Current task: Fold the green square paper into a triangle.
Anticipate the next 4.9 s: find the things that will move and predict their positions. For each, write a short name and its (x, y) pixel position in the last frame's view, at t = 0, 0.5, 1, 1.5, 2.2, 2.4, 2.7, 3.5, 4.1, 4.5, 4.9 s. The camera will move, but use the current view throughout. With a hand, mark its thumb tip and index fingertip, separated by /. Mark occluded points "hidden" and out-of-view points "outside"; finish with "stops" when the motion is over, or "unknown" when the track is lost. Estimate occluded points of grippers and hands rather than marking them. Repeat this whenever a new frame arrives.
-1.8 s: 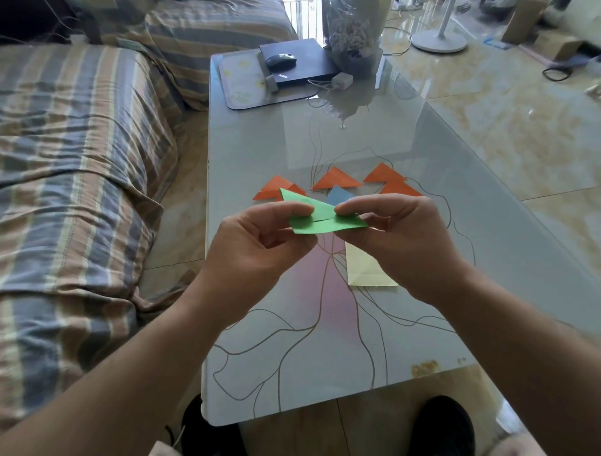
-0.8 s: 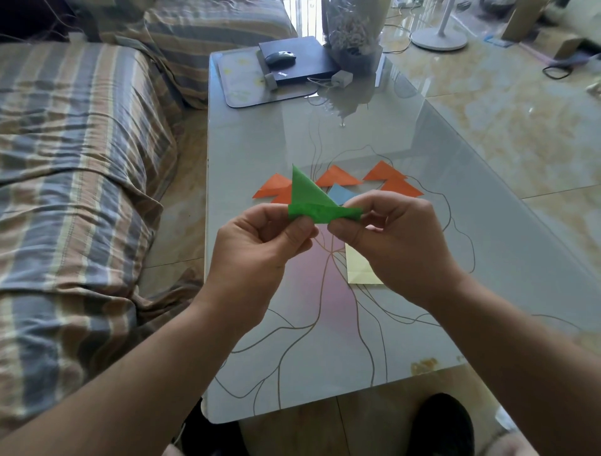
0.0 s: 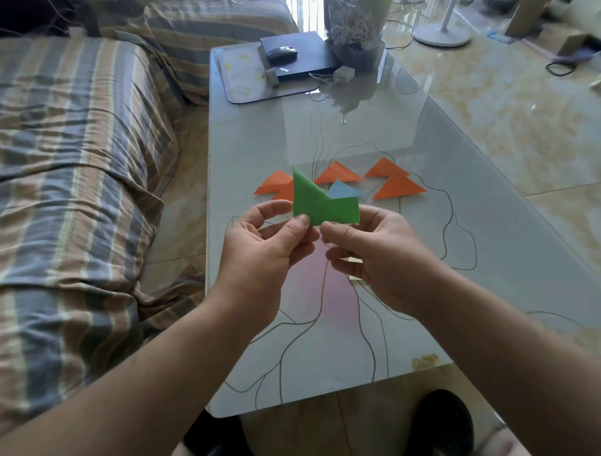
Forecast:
green square paper: (317, 204) (311, 205) (304, 202) (347, 249) (338, 261) (335, 254) (334, 226) (324, 217) (319, 205) (314, 210) (318, 233)
left hand: (304, 217)/(294, 204) (306, 220)/(297, 204) (294, 217)/(292, 203) (324, 249)/(333, 217) (322, 249)/(310, 238) (314, 244)/(314, 238) (307, 239)/(315, 222) (305, 223)/(304, 211) (309, 231)/(298, 208) (320, 233)/(315, 225) (291, 233)/(300, 218)
right hand: (321, 227)/(323, 221) (329, 223)/(337, 232) (346, 200)/(343, 216) (346, 217)/(349, 216) (320, 231)/(325, 227) (324, 232)/(328, 216) (346, 210)/(342, 191) (329, 255)/(330, 221) (332, 225)/(346, 200) (321, 231)/(330, 213) (344, 221)/(356, 170)

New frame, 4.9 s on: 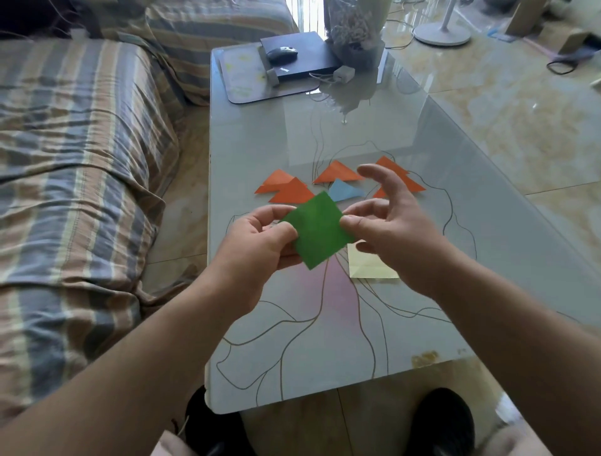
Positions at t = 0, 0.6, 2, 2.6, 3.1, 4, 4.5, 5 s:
green square paper: (318, 230) (338, 245) (326, 273) (328, 273) (325, 273) (326, 275) (330, 268) (329, 269)
left hand: (292, 231)/(301, 216) (311, 236)/(307, 216) (310, 236)/(323, 228) (312, 235)/(317, 226) (313, 241)/(322, 228) (319, 243)/(321, 227) (315, 237)/(319, 228) (313, 235)/(318, 227)
right hand: (343, 219)/(356, 169) (338, 224)/(336, 212) (325, 232)/(320, 242) (324, 238)/(322, 246) (322, 239)/(321, 245) (325, 241)/(321, 239) (327, 241)/(324, 236) (319, 244)/(323, 243)

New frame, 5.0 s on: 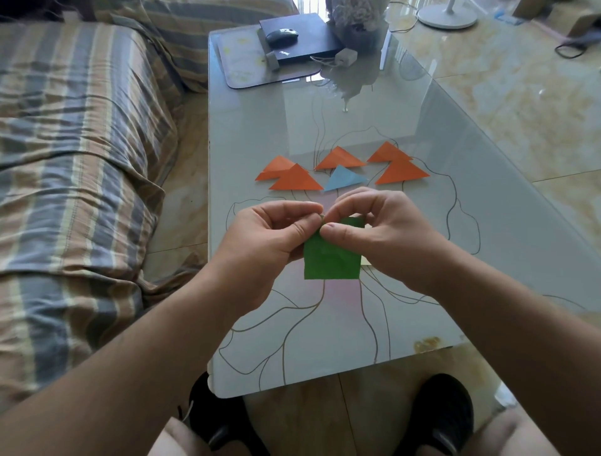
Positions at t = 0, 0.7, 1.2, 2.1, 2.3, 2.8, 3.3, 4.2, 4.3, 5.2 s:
green square paper: (332, 254) (334, 251) (334, 253) (336, 254) (337, 254) (334, 256) (336, 254) (335, 254) (334, 254) (326, 271)
left hand: (315, 219)/(320, 211) (318, 224)/(321, 214) (314, 222)/(314, 212) (307, 218)/(314, 190) (311, 215)/(308, 185) (321, 229)/(308, 197) (326, 239)/(316, 205) (322, 231)/(310, 206) (323, 232)/(314, 207) (314, 215)/(305, 190)
right hand: (322, 229)/(326, 228) (332, 220)/(336, 230) (328, 223)/(336, 203) (327, 227)/(331, 207) (328, 223)/(334, 203) (326, 225)/(334, 200) (327, 223)/(335, 199) (326, 223)/(336, 200) (326, 223)/(336, 200) (326, 248)/(318, 225)

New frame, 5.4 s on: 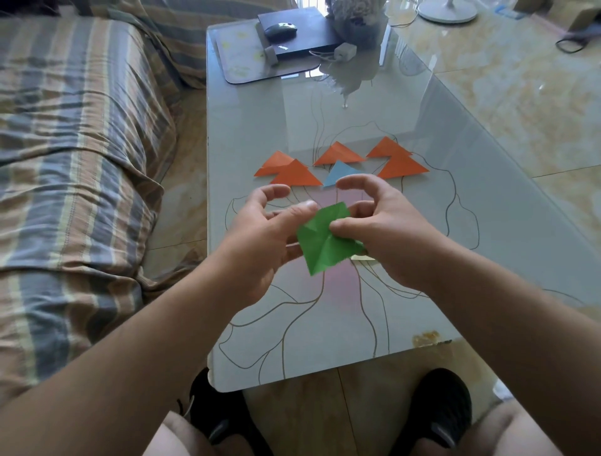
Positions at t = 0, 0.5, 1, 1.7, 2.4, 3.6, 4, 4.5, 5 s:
green square paper: (327, 239) (301, 207) (309, 200) (315, 196) (324, 199) (320, 202) (313, 202) (332, 245) (309, 212)
left hand: (309, 206)/(295, 190) (288, 210)/(294, 202) (291, 202)/(308, 203) (304, 208)/(301, 206) (318, 220)/(310, 201) (300, 220)/(301, 206) (287, 218)/(293, 203) (326, 199)/(324, 206) (278, 183)/(284, 190)
right hand: (332, 225)/(334, 184) (337, 222)/(322, 213) (334, 201)/(338, 207) (341, 198)/(347, 183) (321, 214)/(323, 218) (337, 193)/(349, 215) (353, 179)/(340, 195) (324, 215)/(318, 218) (343, 195)/(345, 204)

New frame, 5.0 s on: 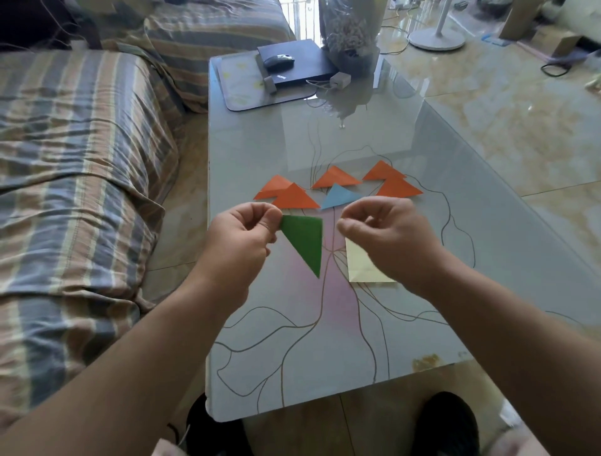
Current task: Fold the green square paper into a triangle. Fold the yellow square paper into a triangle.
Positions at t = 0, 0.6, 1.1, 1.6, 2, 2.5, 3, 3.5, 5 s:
green square paper: (306, 239) (344, 217) (352, 210) (311, 214) (319, 209) (312, 212) stops
yellow square paper: (364, 264) (364, 264) (364, 264) (364, 264) (375, 249) (378, 278) (320, 280) (272, 245) (309, 263)
left hand: (276, 210)/(282, 216) (316, 237)/(311, 238) (328, 220)/(316, 215) (289, 220)/(294, 218) (317, 217)/(315, 216) (368, 277)/(353, 250) (314, 267)/(308, 259) (311, 245)/(316, 248) (322, 261)/(323, 250)
right hand: (339, 221)/(341, 230) (320, 233)/(321, 238) (373, 219)/(373, 223) (378, 252)/(375, 239) (384, 245)/(385, 229) (390, 260)/(370, 234) (343, 257)/(340, 236) (335, 274)/(327, 264) (332, 251)/(351, 255)

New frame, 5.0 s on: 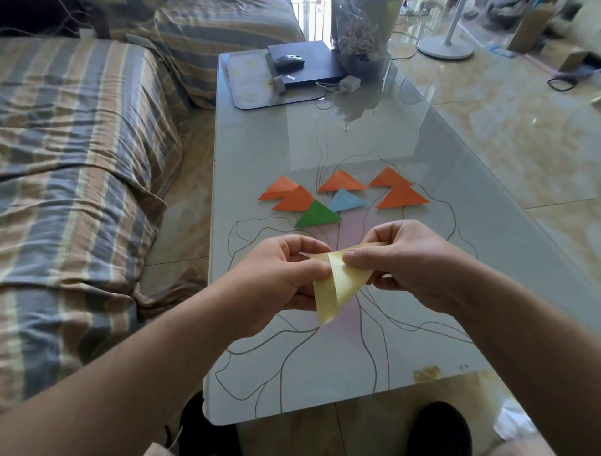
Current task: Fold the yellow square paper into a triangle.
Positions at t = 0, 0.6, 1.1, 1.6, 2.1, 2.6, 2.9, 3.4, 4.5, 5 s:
yellow square paper: (338, 282) (338, 288) (335, 281) (332, 279) (332, 275) (333, 265) (341, 270) (332, 255) (331, 245) (327, 246)
left hand: (329, 268)/(330, 256) (333, 263)/(325, 262) (331, 256)/(327, 252) (325, 254)/(324, 253) (320, 253)/(323, 257) (320, 246)/(324, 246) (326, 251)/(327, 251) (313, 238)/(315, 239) (308, 228)/(310, 230) (303, 229)/(308, 230)
right hand: (340, 259)/(358, 263) (340, 267)/(356, 266) (361, 256)/(370, 255) (362, 254)/(367, 233) (363, 250)/(363, 219) (342, 251)/(345, 227) (336, 253)/(342, 222) (343, 249)/(351, 218) (333, 258)/(336, 228) (330, 272)/(331, 224)

